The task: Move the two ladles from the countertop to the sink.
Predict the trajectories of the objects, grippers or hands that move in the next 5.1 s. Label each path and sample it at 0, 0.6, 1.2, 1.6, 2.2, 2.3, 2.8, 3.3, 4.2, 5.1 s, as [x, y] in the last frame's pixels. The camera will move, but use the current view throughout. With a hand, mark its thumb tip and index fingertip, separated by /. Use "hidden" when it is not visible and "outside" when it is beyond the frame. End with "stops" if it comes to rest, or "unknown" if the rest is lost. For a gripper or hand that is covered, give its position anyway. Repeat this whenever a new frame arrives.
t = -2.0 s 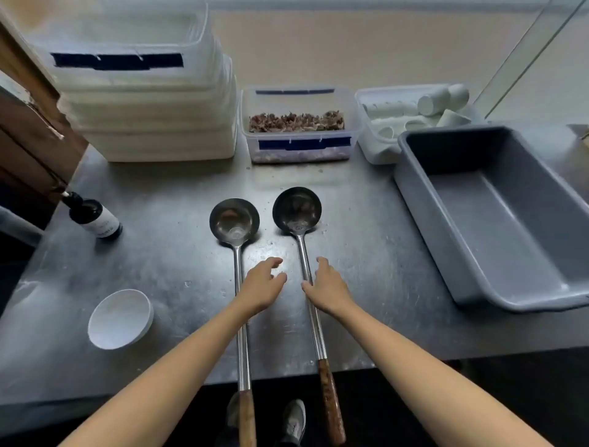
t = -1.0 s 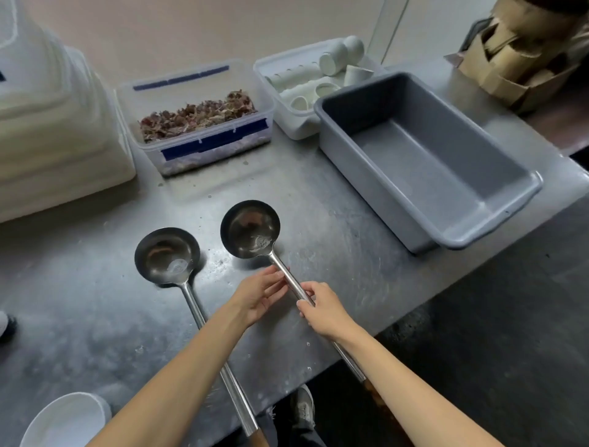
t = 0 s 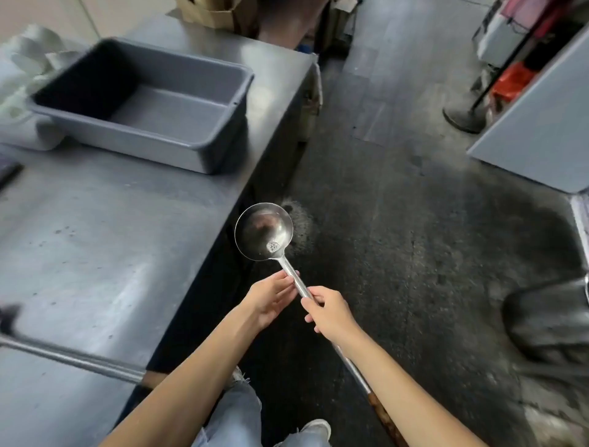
steel ladle with dark wooden handle: [305, 293] [502, 378] outside outside outside outside outside outside outside outside
left hand: [293, 281]/[298, 273] [492, 364]/[505, 362] outside outside outside outside outside outside outside outside
right hand: [305, 299]/[301, 290] [496, 388]/[484, 387] outside outside outside outside outside outside outside outside

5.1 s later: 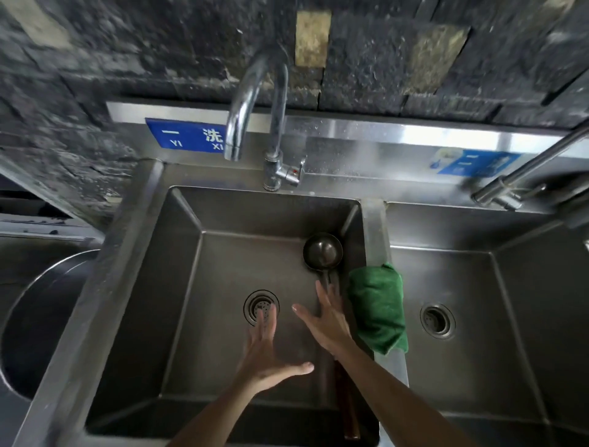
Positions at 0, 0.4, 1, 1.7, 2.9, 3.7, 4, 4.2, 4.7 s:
left hand: [315, 367]/[269, 302] [204, 389]/[150, 315] outside unknown
right hand: [293, 305]/[318, 279] [234, 341]/[245, 289] outside unknown

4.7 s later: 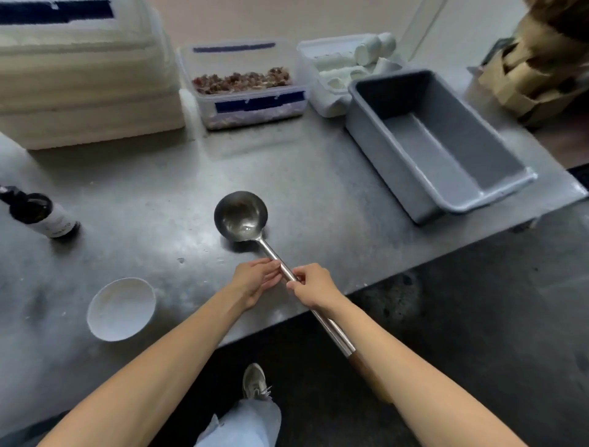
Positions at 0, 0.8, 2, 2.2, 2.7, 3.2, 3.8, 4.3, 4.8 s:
steel ladle with light wooden handle: [290, 276] outside outside outside hidden hidden hidden outside outside
left hand: [280, 266]/[280, 264] outside outside outside unknown
right hand: [289, 284]/[287, 287] outside outside outside outside unknown

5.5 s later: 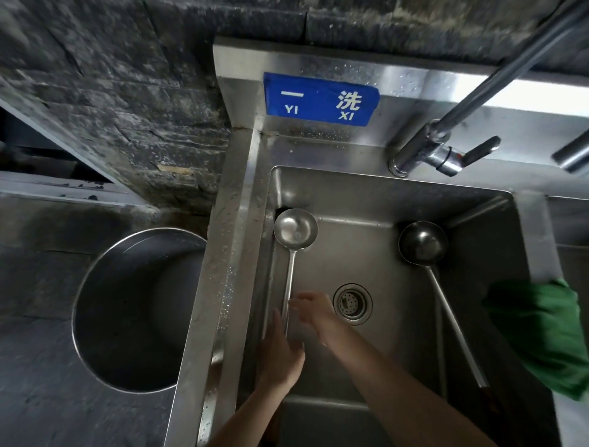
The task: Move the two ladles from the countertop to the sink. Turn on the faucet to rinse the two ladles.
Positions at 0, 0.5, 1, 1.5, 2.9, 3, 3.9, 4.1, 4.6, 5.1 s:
steel ladle with dark wooden handle: [451, 318] [451, 318] [451, 318] [451, 318] [444, 299] [439, 304] [434, 312] [426, 310] [376, 270] [347, 232]
left hand: [303, 335]/[275, 307] [340, 284]/[322, 240] [445, 161]/[420, 143] [440, 139]/[430, 132] [419, 271]/[416, 273] [424, 289]/[419, 293] [448, 320]/[446, 322] [439, 323]/[437, 325] [368, 257]/[376, 259] [341, 206]/[336, 200]
right hand: [287, 307]/[291, 303] [355, 286]/[378, 264] [465, 173]/[491, 155] [485, 142]/[467, 152] [449, 299]/[448, 295] [446, 308]/[447, 301] [454, 330]/[445, 323] [453, 342]/[440, 333] [410, 314]/[409, 324] [349, 255]/[356, 270]

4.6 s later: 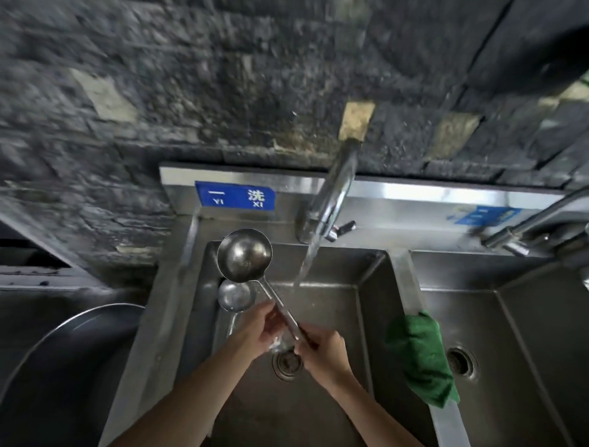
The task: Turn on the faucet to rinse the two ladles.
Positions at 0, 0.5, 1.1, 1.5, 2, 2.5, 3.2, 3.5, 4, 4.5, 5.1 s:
steel ladle with dark wooden handle: [286, 317] [251, 288] [254, 301] [280, 336] [332, 376] [356, 375] [323, 363] [320, 366] [317, 372] [325, 378] [314, 395]
left hand: [276, 305]/[281, 306] [246, 266]/[245, 262] [255, 287]/[258, 284] [283, 322]/[292, 322] [281, 318]/[282, 316] [287, 345]/[285, 329] [286, 297]/[290, 314] [289, 309]/[291, 321] [278, 317]/[284, 317] [270, 339]/[270, 329] [274, 392]/[282, 356]
right hand: [303, 346]/[299, 352] [256, 303]/[265, 316] [266, 319]/[275, 330] [296, 349]/[309, 362] [340, 393]/[359, 410] [331, 363]/[330, 360] [302, 349]/[310, 364] [302, 356]/[309, 369] [309, 377]/[287, 348] [309, 354]/[301, 334] [297, 376]/[289, 388]

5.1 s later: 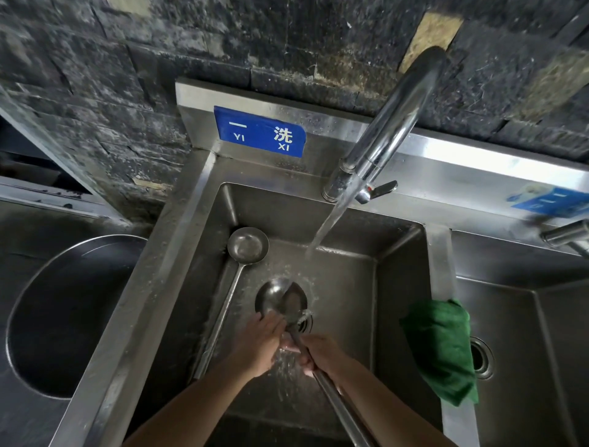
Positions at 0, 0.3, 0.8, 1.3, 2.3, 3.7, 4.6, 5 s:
steel ladle with dark wooden handle: [315, 364] [320, 355] [331, 328] [291, 295] [276, 244] [314, 306] [378, 335] [384, 334]
left hand: [273, 350]/[286, 316] [266, 320]/[279, 299] [264, 296]/[272, 286] [263, 298]/[265, 295] [286, 237]/[294, 248] [298, 260]/[305, 258] [385, 354]/[392, 357] [389, 359]/[396, 350]
right hand: [298, 340]/[288, 350] [297, 330]/[293, 342] [313, 322]/[314, 318] [275, 291]/[276, 299] [281, 271]/[289, 292] [330, 353]/[335, 337] [375, 373]/[391, 345] [375, 370]/[393, 344]

